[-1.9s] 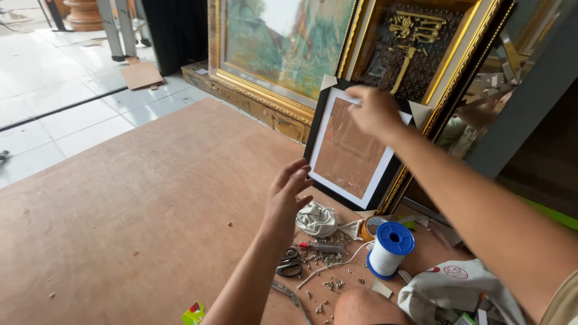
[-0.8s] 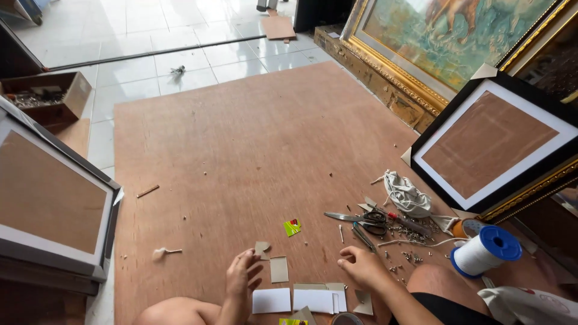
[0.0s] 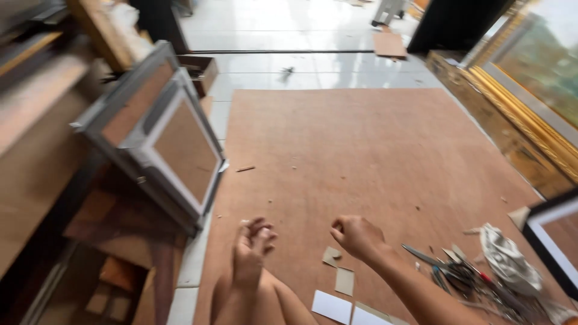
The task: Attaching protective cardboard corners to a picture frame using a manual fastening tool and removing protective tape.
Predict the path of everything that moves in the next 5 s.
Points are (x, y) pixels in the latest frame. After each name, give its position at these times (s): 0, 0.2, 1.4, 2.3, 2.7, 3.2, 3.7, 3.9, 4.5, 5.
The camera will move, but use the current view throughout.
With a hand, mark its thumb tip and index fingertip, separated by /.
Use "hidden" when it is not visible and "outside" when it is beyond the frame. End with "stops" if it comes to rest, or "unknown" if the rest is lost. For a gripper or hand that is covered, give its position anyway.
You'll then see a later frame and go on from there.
plastic-wrapped black picture frame with white mat: (181, 152) (181, 152) (225, 168) (330, 204) (334, 205) (331, 206) (332, 206) (332, 205) (333, 208) (336, 207)
small stack of white cardboard pieces: (372, 318) (372, 318) (372, 318) (372, 318) (372, 318) (372, 318) (372, 318) (372, 318) (368, 315) (378, 282)
left hand: (264, 233)/(262, 219) (156, 213)/(148, 197) (174, 214)/(157, 209) (425, 210)/(415, 200) (436, 203)/(417, 204) (418, 213)/(417, 200) (406, 214)/(412, 201) (406, 215)/(412, 202) (406, 219)/(409, 212) (407, 218)/(412, 210)
right hand: (335, 230)/(337, 231) (248, 191)/(252, 184) (246, 132)/(247, 129) (415, 217)/(417, 210) (414, 216)/(425, 206) (426, 223)/(433, 224) (433, 219)/(450, 218) (421, 214)/(436, 201) outside/(381, 298) (383, 300)/(387, 291)

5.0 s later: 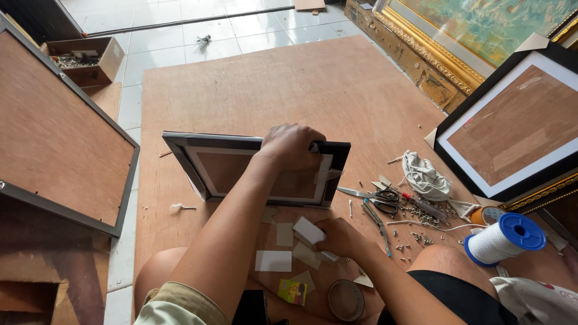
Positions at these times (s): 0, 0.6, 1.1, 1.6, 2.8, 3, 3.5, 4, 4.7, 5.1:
grey cardboard corner piece with yellow-green printed back: hidden hidden (321, 240) (327, 234) (359, 140) (338, 144) (337, 139) (338, 140) (336, 135) (336, 135)
grey cardboard square: hidden hidden (313, 245) (330, 247) stops
small stack of white cardboard pieces: (309, 231) (280, 262) stops
left hand: (314, 159)/(320, 151) (313, 157)/(318, 151) (313, 159)/(319, 151) (312, 158)/(318, 151) (333, 155)/(330, 151) (327, 155)/(333, 143) (332, 148)/(326, 143) stops
right hand: (315, 247)/(319, 238) (313, 263)/(315, 239) (331, 246)/(334, 239) (337, 231)/(332, 227) (366, 148)/(369, 145) (346, 150)/(349, 154) (344, 146)/(345, 150) (341, 161)/(351, 161) (324, 171)/(344, 139) (322, 173)/(341, 141)

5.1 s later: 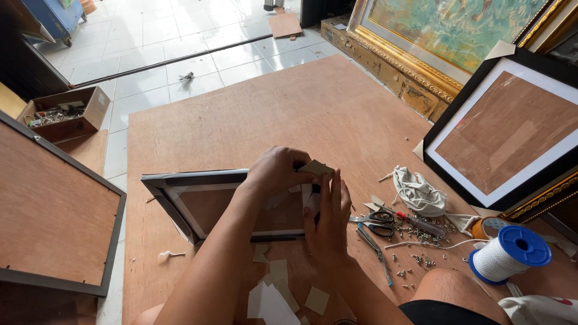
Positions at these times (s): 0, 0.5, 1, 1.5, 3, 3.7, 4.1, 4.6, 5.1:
plastic-wrapped black picture frame with white mat: (238, 206) (236, 206) (235, 210) (234, 220) (221, 293) (221, 293) (216, 273) (227, 214) (231, 188)
metal stapler with teal ends: (377, 250) (377, 250) (368, 240) (362, 233) (374, 312) (373, 310) (340, 275) (344, 204) (331, 165)
grey cardboard corner piece with yellow-green printed back: (316, 169) (315, 169) (316, 171) (322, 185) outside outside (326, 295) (314, 213) (306, 180)
left hand: (315, 180)/(306, 174) (316, 179)/(309, 175) (323, 183)/(319, 175) (321, 191)/(317, 185) outside/(327, 307) outside/(325, 309) (318, 296)/(320, 281) (303, 219)/(293, 209) (303, 179)/(293, 175)
right hand: (308, 209)/(322, 175) (316, 193)/(328, 172) (324, 181)/(337, 178) (360, 244)/(364, 227) outside/(329, 291) outside/(327, 300) (321, 299)/(318, 272) (332, 214)/(326, 206) (319, 176)/(320, 177)

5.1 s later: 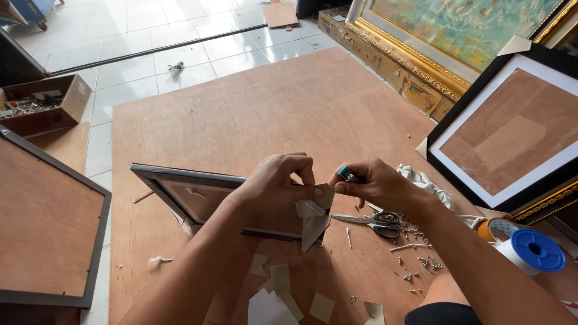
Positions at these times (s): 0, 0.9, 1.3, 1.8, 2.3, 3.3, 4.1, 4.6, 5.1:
plastic-wrapped black picture frame with white mat: (237, 204) (238, 211) (237, 213) (236, 216) (235, 217) (234, 220) (220, 239) (213, 254) (216, 251)
metal stapler with teal ends: (349, 177) (361, 212) (346, 210) (340, 217) (340, 213) (361, 229) (321, 236) (312, 270) (315, 267)
grey cardboard corner piece with yellow-green printed back: (322, 195) (321, 198) (316, 203) (315, 206) (313, 206) (322, 207) (315, 258) (312, 286) (312, 279)
left hand: (318, 194)/(307, 188) (318, 196)/(310, 193) (318, 201)/(312, 193) (314, 202)/(311, 194) (317, 202)/(314, 187) (321, 201)/(313, 193) (317, 260)/(304, 240) (310, 289)/(302, 265) (312, 282)/(303, 259)
right hand: (335, 189)/(336, 190) (328, 192)/(336, 201) (324, 201)/(328, 188) (322, 211)/(324, 189) (319, 207)/(322, 193) (353, 190)/(344, 188) (312, 270)/(305, 225) (303, 289)/(300, 264) (305, 283)/(302, 260)

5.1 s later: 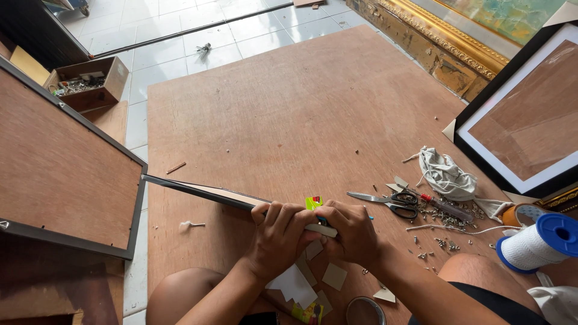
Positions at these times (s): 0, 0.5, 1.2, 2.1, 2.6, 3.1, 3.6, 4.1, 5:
plastic-wrapped black picture frame with white mat: (237, 200) (245, 186) (297, 173) (255, 172) (257, 160) (257, 161) (255, 166) stops
metal stapler with teal ends: (325, 220) (347, 201) (397, 199) (365, 151) (357, 148) (331, 182) (314, 255) (322, 250) (361, 166)
grey cardboard corner piece with yellow-green printed back: (322, 230) (330, 200) (404, 163) (321, 215) (319, 206) (317, 213) (311, 216) (312, 218) (319, 214)
grey cardboard corner piece: hidden hidden hidden hidden hidden hidden (290, 265) (293, 267) (336, 120)
left hand: (322, 232)/(315, 212) (323, 198)/(318, 191) (247, 138)/(216, 138) (306, 159)/(295, 123) (307, 107)/(277, 110) (292, 135)/(293, 115) (313, 127)/(291, 120) (314, 128)/(289, 124) (313, 104)/(315, 124)
right hand: (316, 234)/(314, 214) (325, 206)/(325, 189) (421, 154)/(408, 160) (339, 149)/(342, 125) (325, 139)/(338, 132) (318, 189)/(313, 180) (298, 279)/(280, 251) (308, 276)/(290, 253) (349, 130)/(352, 129)

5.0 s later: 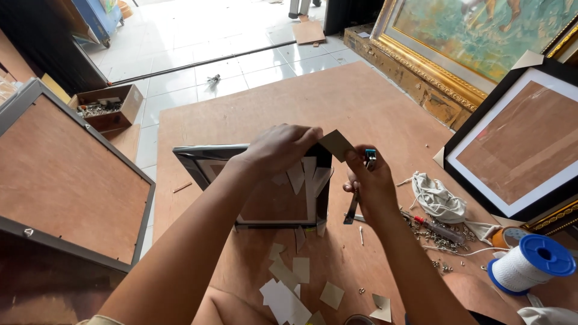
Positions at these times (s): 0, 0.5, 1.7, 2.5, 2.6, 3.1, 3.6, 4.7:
plastic-wrapped black picture frame with white mat: (262, 186) (263, 184) (263, 179) (259, 193) (257, 202) (232, 260) (243, 275) (248, 216)
metal stapler with teal ends: (359, 185) (362, 166) (333, 174) (361, 192) (367, 193) (360, 241) (353, 290) (379, 211)
grey cardboard corner piece with yellow-green printed back: (322, 227) (324, 224) (321, 221) (322, 232) (324, 236) hidden hidden (321, 261)
grey cardboard corner piece: (337, 144) (321, 152) (321, 138) (325, 165) (329, 175) (328, 274) (329, 318) (330, 214)
left hand: (317, 130)/(319, 148) (323, 162)/(318, 148) (321, 145)/(318, 140) (327, 167)/(324, 165) (330, 177)/(327, 176) (320, 276)/(326, 262) (312, 318)/(324, 294) (332, 220)/(320, 207)
right hand: (348, 153)/(351, 153) (335, 156)/(342, 157) (320, 171)/(334, 140) (345, 168)/(350, 156) (363, 164)/(361, 153) (359, 250)/(357, 246) (339, 318)/(329, 281) (356, 222)/(351, 206)

